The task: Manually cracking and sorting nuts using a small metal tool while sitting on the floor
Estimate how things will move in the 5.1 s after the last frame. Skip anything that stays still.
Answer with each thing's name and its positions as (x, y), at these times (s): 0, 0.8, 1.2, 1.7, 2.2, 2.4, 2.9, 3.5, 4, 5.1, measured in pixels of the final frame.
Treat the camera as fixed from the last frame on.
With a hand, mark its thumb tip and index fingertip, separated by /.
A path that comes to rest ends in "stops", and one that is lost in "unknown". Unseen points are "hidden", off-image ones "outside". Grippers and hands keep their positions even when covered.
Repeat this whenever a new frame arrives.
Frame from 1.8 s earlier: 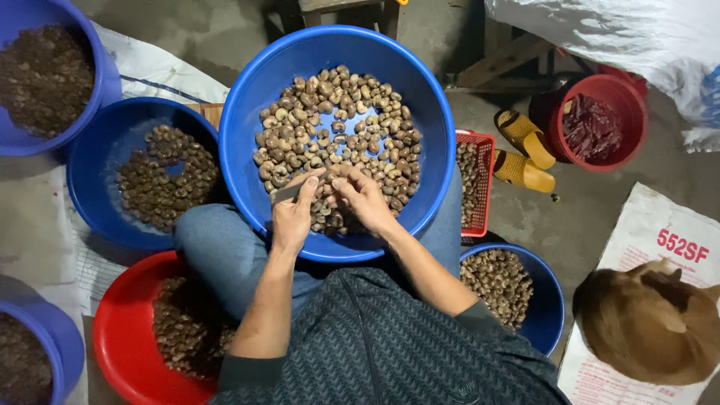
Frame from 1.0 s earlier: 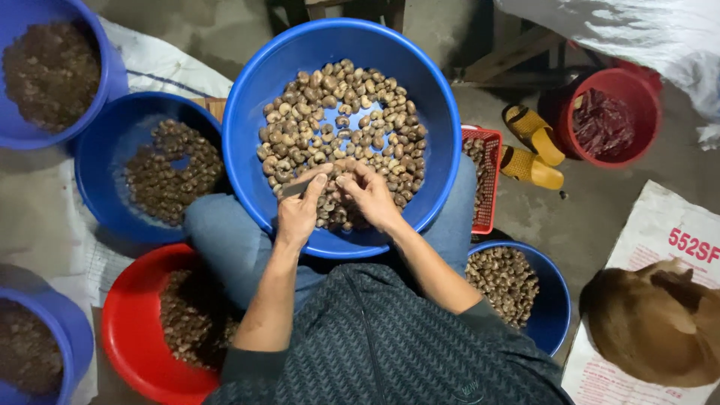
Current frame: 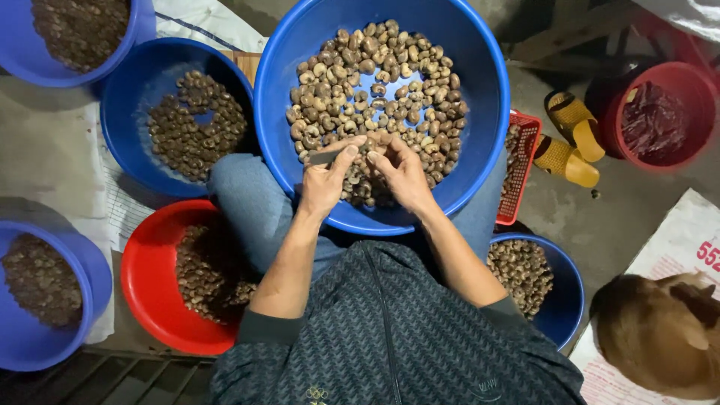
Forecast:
brown cashew nut: hidden hidden hidden hidden (370, 137) (368, 147) (370, 147) (368, 150) (367, 149) (368, 157)
right hand: (372, 154)/(371, 138) (513, 274)/(530, 275) (550, 198)/(564, 195) (392, 118)/(388, 104) (374, 138)/(374, 130) (369, 150)/(368, 139) (375, 150)/(373, 141) (370, 153)/(372, 136) (367, 159)/(370, 137) (365, 163)/(373, 141)

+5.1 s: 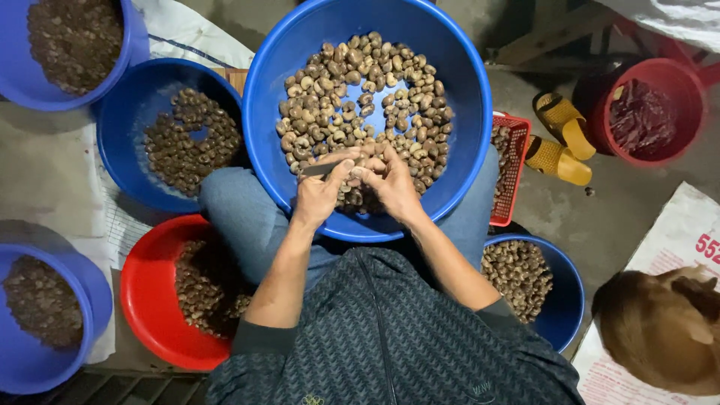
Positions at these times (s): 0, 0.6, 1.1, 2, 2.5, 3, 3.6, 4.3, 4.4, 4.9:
left hand: (352, 160)/(357, 155) (338, 154)/(345, 149) (339, 157)/(345, 152) (343, 164)/(348, 158) (339, 157)/(346, 148) (342, 161)/(348, 153) (346, 161)/(350, 157) (342, 156)/(347, 152) stops
right hand: (355, 171)/(362, 149) (521, 202)/(532, 199) (529, 249)/(547, 250) (394, 134)/(401, 121) (361, 157)/(359, 143) (355, 167)/(360, 152) stops

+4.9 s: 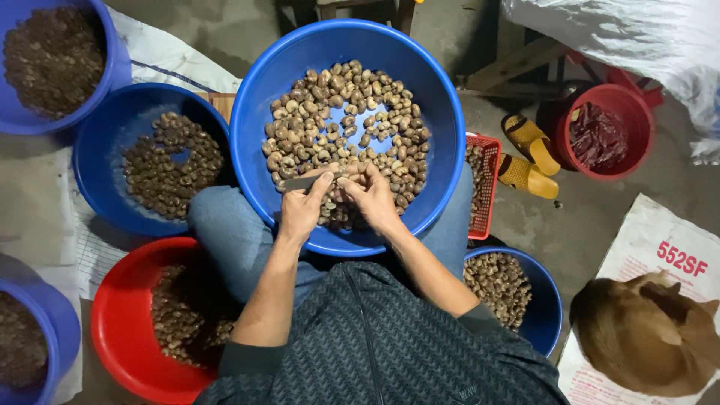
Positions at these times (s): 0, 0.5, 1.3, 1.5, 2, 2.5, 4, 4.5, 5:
left hand: (328, 174)/(333, 169) (324, 173)/(331, 166) (327, 174)/(333, 167) (328, 175)/(333, 168) (321, 171)/(327, 167) (322, 177)/(327, 172) (318, 161)/(323, 171) (326, 162)/(335, 175) (324, 167)/(331, 163)
right hand: (341, 183)/(347, 173) (343, 180)/(346, 176) (345, 179)/(346, 176) (348, 180)/(350, 173) (484, 225)/(494, 224) (515, 241)/(534, 240) (339, 179)/(336, 155) (336, 179)/(340, 161) (337, 175)/(337, 169)

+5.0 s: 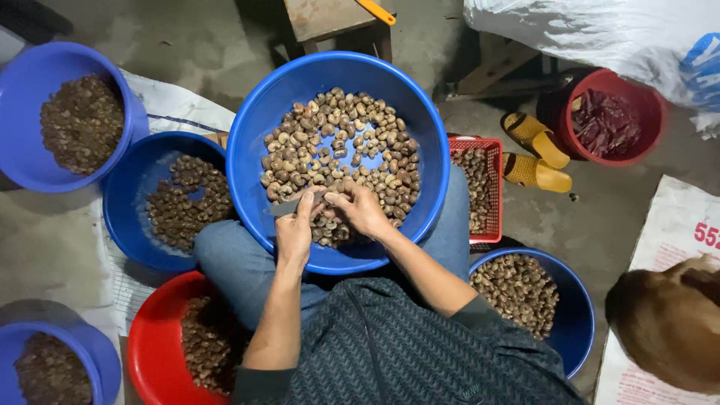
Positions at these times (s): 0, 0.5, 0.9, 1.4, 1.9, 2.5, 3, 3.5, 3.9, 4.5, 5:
right hand: (329, 198)/(329, 192) (329, 196)/(327, 193) (328, 199)/(330, 189) (328, 199)/(328, 183) (329, 198)/(327, 183) (331, 193)/(327, 182) (329, 199)/(325, 183) (333, 193)/(326, 181) (333, 197)/(325, 185) (496, 190)/(501, 189) (516, 251)/(528, 250)

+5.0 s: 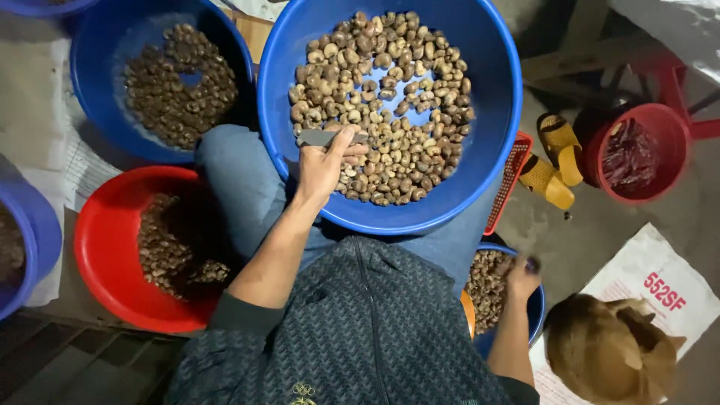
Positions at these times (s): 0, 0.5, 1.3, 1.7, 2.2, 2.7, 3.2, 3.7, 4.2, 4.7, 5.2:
small flat metal blade: (323, 138) (323, 139) (324, 139) (320, 145) (337, 149) stops
brown cashew nut: hidden hidden hidden (361, 141) (377, 139) stops
left hand: (349, 130)/(357, 129) (348, 133)/(357, 132) (347, 135)/(354, 131) (346, 132)/(355, 126) (362, 142)/(368, 135) stops
right hand: (520, 252)/(529, 254) (428, 91)/(428, 76) (398, 99)/(405, 76) (368, 145)/(369, 132) (385, 146)/(383, 134) (384, 143)/(382, 133) (380, 146)/(378, 136) (380, 148)/(380, 137) (389, 143)/(384, 134) (382, 147)/(382, 137) (382, 147)/(382, 138)

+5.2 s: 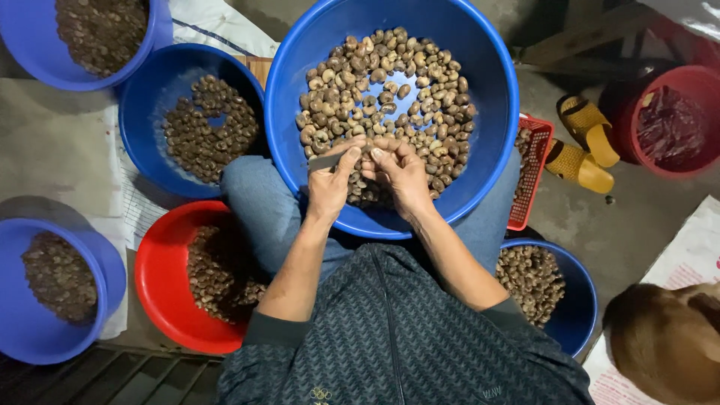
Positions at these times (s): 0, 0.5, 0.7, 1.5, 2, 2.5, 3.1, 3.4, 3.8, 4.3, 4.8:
right hand: (378, 152)/(378, 144) (374, 155)/(371, 144) (372, 154)/(369, 140) (539, 171)/(545, 161) (527, 259)/(545, 261) (411, 92)/(403, 67) (357, 112)/(338, 83) (382, 127)/(379, 110) (390, 142)/(382, 135) (376, 159)/(380, 142) (372, 165)/(377, 147)

